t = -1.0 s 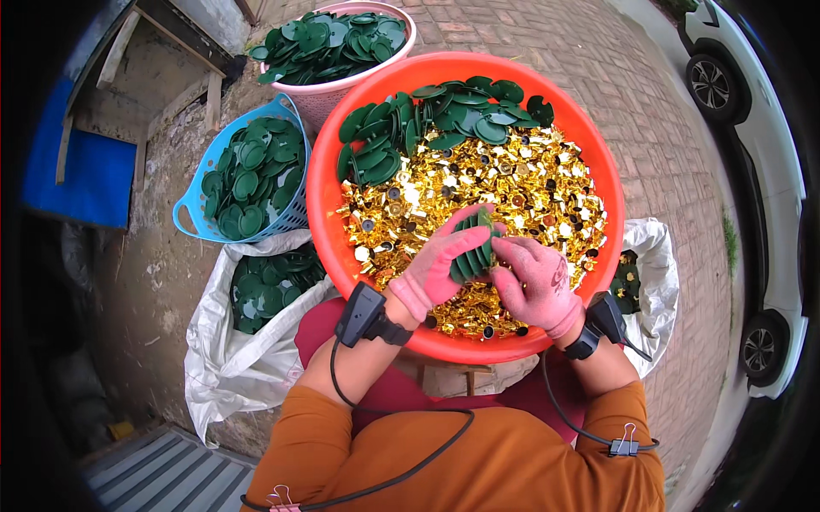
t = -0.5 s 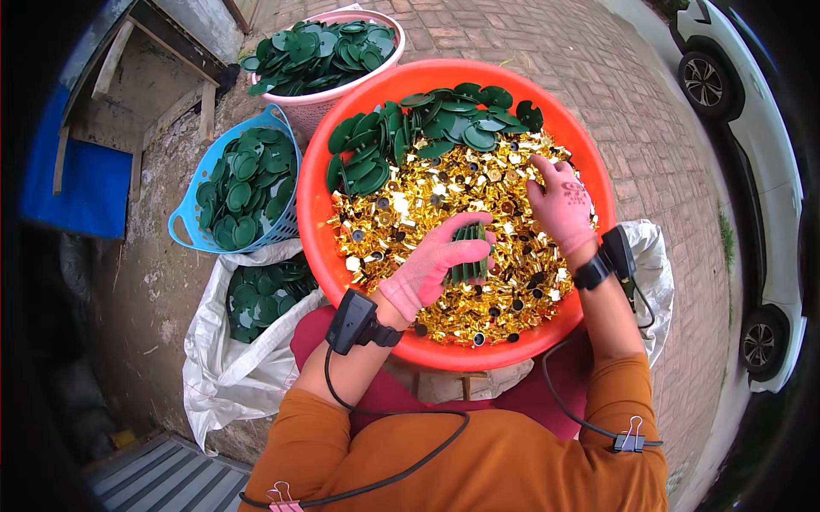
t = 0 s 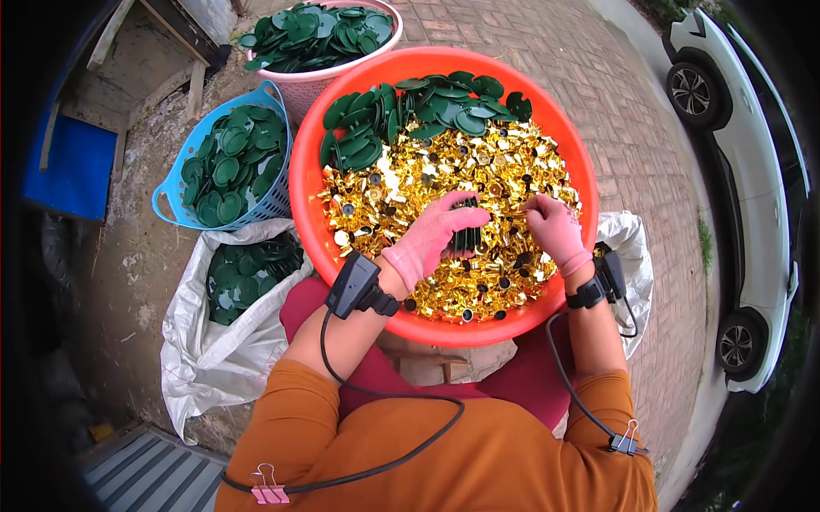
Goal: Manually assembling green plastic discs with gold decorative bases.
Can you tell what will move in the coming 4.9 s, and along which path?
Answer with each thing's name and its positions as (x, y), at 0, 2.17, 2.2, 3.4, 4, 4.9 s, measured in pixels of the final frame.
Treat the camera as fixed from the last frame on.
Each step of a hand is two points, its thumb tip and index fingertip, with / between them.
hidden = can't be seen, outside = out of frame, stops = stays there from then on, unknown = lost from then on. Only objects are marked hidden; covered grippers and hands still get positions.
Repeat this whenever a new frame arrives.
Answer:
stack of green plastic discs: (465, 228) (468, 241) (468, 240) (465, 249) (469, 238) (472, 255)
green plastic disc: hidden hidden hidden (483, 246) (493, 252) (506, 260)
gold decorative base: hidden (503, 228) (503, 228) (495, 246) hidden hidden
left hand: (483, 213)/(480, 201) (483, 209)/(494, 210) (483, 207)/(494, 210) (477, 212)/(493, 227) (485, 251)/(483, 219) (495, 253)/(495, 222)
right hand: (532, 210)/(527, 208) (510, 235)/(499, 214) (509, 237)/(499, 214) (506, 256)/(495, 222) (492, 235)/(494, 255) (521, 251)/(514, 260)

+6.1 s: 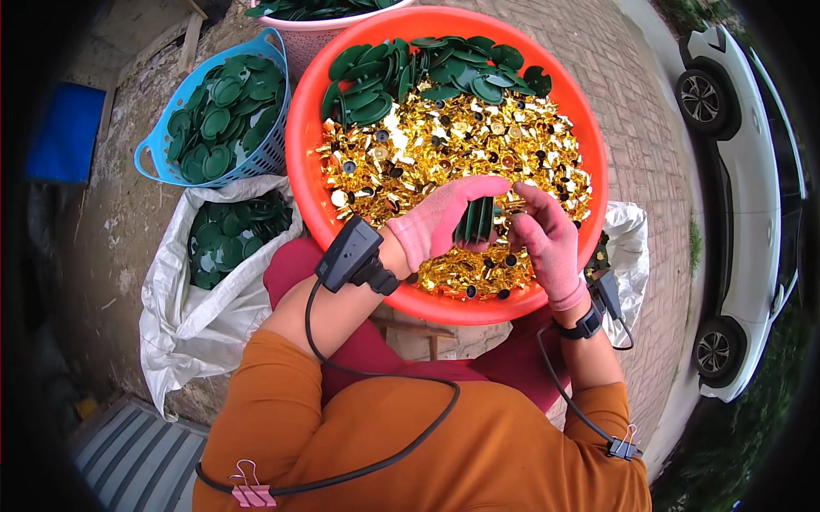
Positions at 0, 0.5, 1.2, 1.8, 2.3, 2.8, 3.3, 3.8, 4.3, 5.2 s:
stack of green plastic discs: (475, 220) (470, 220) (488, 214) (468, 239) (481, 209) (455, 206) (468, 226) (465, 248) (465, 233) (478, 247)
left hand: (496, 182)/(503, 191) (486, 178)/(509, 196) (505, 226)/(499, 188) (497, 200)/(510, 226) (506, 223)/(497, 193) (462, 155)/(485, 166) (491, 185)/(501, 198) (493, 208)/(504, 221) (486, 192)/(498, 202) (517, 214)/(514, 200)
right hand: (519, 219)/(515, 195) (509, 225)/(507, 191) (502, 209)/(497, 231) (508, 251)/(503, 220) (498, 220)/(493, 232) (559, 241)/(568, 219) (523, 233)/(509, 212) (476, 248)/(485, 223) (515, 216)/(507, 229) (548, 245)/(540, 257)

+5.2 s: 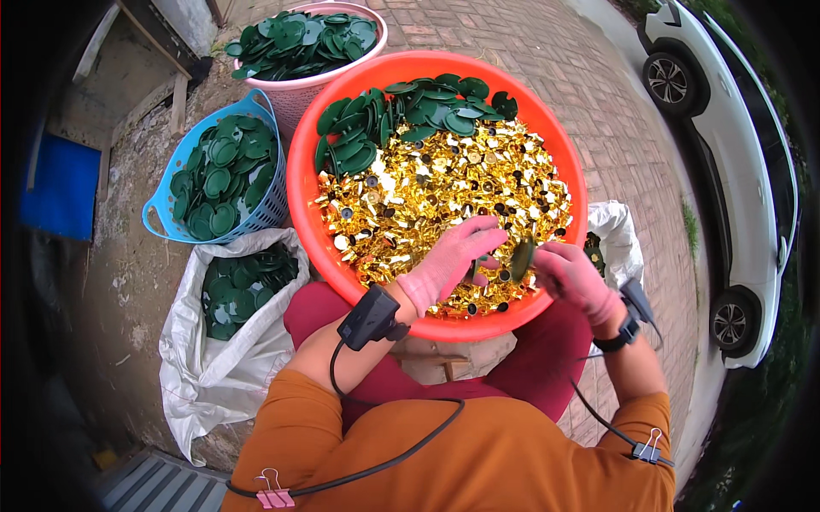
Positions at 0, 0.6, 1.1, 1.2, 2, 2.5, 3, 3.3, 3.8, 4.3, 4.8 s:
stack of green plastic discs: (471, 269) (447, 232) (444, 239) (444, 243) (453, 249) (453, 246) (453, 259) (452, 266) (433, 238) (441, 243) (437, 234)
bunch of green plastic discs: hidden hidden hidden hidden hidden hidden hidden hidden hidden (488, 102) (461, 108)
green plastic disc: (521, 260) (560, 256) (560, 256) (560, 256) (560, 256) (560, 256) (560, 256) (560, 256) (538, 244) hidden hidden
left hand: (501, 233)/(498, 221) (448, 185)/(472, 196) (454, 195)/(464, 198) (455, 199)/(465, 202) (464, 210)/(481, 222) (462, 213)/(485, 216) (472, 225)/(474, 214) (464, 222)/(478, 230) (439, 185)/(452, 193) (440, 196)/(461, 206) (439, 189)/(453, 191)
right hand: (534, 256)/(530, 268) (515, 157)/(527, 148) (494, 253)/(506, 224) (496, 251)/(509, 218) (474, 261)/(466, 234) (468, 266)/(463, 232) (461, 249)/(462, 264) (464, 272)/(462, 247) (545, 250)/(554, 239) (620, 243)/(631, 233) (456, 117)/(476, 101)

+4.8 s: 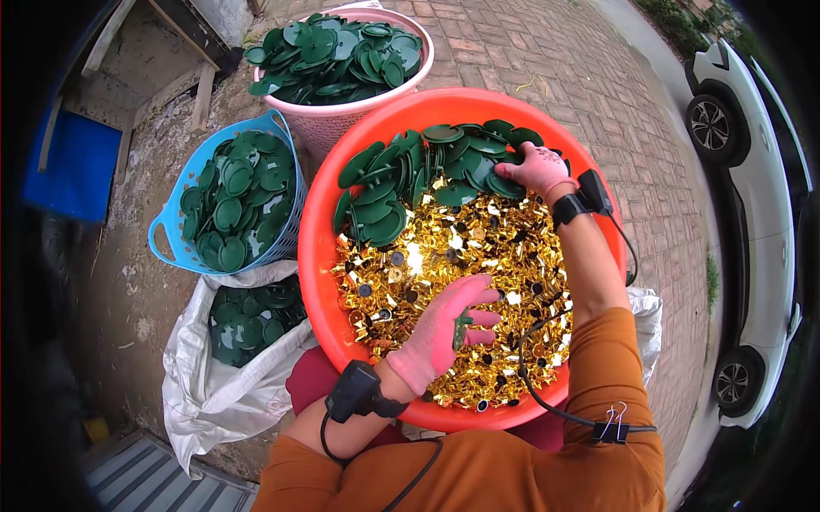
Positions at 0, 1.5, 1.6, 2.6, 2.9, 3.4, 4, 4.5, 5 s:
stack of green plastic discs: (461, 329) (491, 315) (495, 316) (499, 317) hidden hidden hidden hidden hidden
bunch of green plastic discs: (510, 173) (527, 295) (522, 309) (550, 337) (498, 350) (487, 343) (507, 348) (524, 345) (510, 349)
left hand: (471, 283)/(487, 277) (485, 260)/(507, 267) (489, 261)/(518, 270) (486, 278)/(497, 252) (475, 271)/(495, 271) (468, 267)/(491, 271) (486, 273)/(496, 267) (505, 312)/(513, 278) (466, 271)/(503, 271)
right hand: (501, 171)/(524, 151) (540, 265)/(539, 240) (533, 281)/(536, 253) (540, 306)/(545, 272) (491, 330)/(510, 279) (469, 345)/(500, 284) (510, 321)/(517, 277) (509, 312)/(526, 272) (498, 344)/(514, 291)

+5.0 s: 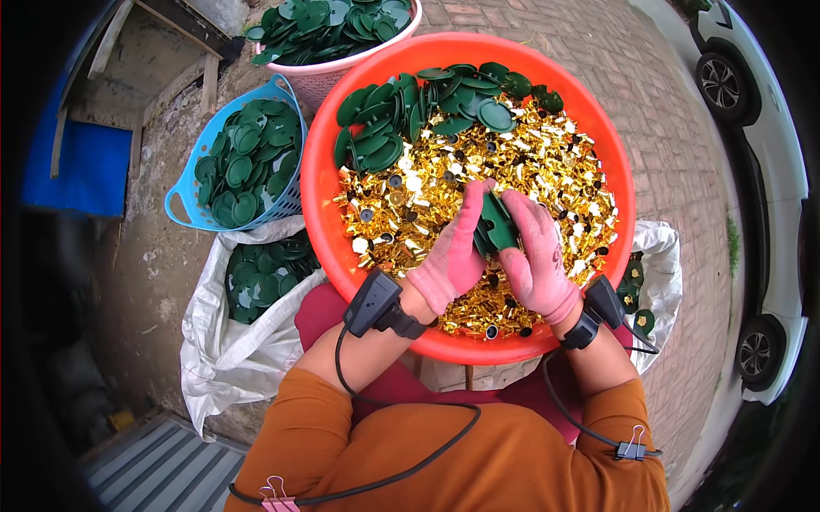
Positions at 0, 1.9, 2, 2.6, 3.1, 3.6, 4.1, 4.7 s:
bunch of green plastic discs: (495, 225) (480, 249) (478, 253) (494, 257) (495, 261) (510, 260) (489, 286) (483, 263)
left hand: (461, 186)/(501, 189) (488, 235)/(506, 205) (489, 240)/(507, 211) (507, 227)/(526, 219) (511, 230)/(528, 226) (521, 287)/(519, 238) (503, 246)/(530, 263) (511, 285)/(507, 250)
right hand: (498, 255)/(508, 196) (541, 265)/(548, 248) (545, 271)/(548, 246) (545, 252)/(538, 218) (533, 269)/(533, 236) (514, 269)/(508, 260) (534, 312)/(531, 269) (510, 268)/(508, 296)

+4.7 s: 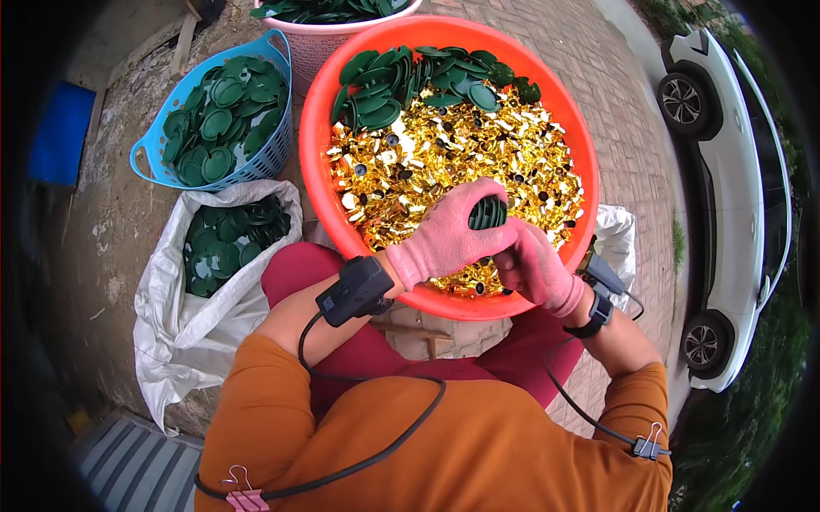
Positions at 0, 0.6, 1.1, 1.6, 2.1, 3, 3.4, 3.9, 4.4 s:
bunch of green plastic discs: (487, 214) (487, 244) (482, 220) (480, 215) (483, 217) (491, 213) (488, 214) (487, 211) (485, 238)
green plastic disc: (503, 242) (503, 245) (592, 268) hidden hidden hidden hidden hidden hidden
left hand: (513, 233)/(508, 203) (504, 205)/(521, 222) (503, 206)/(507, 189) (507, 204)/(507, 189) (503, 190)/(505, 185) (508, 176)/(514, 179) (513, 194)/(511, 187) (514, 217)/(507, 190) (508, 209)/(510, 209)
right hand: (507, 221)/(504, 248) (512, 254)/(519, 228) (603, 254)/(592, 258) (566, 235)/(565, 222) (543, 199)/(545, 188) (521, 216)/(521, 192) (508, 224)/(511, 199) (510, 225)/(507, 205) (523, 227)/(518, 219)

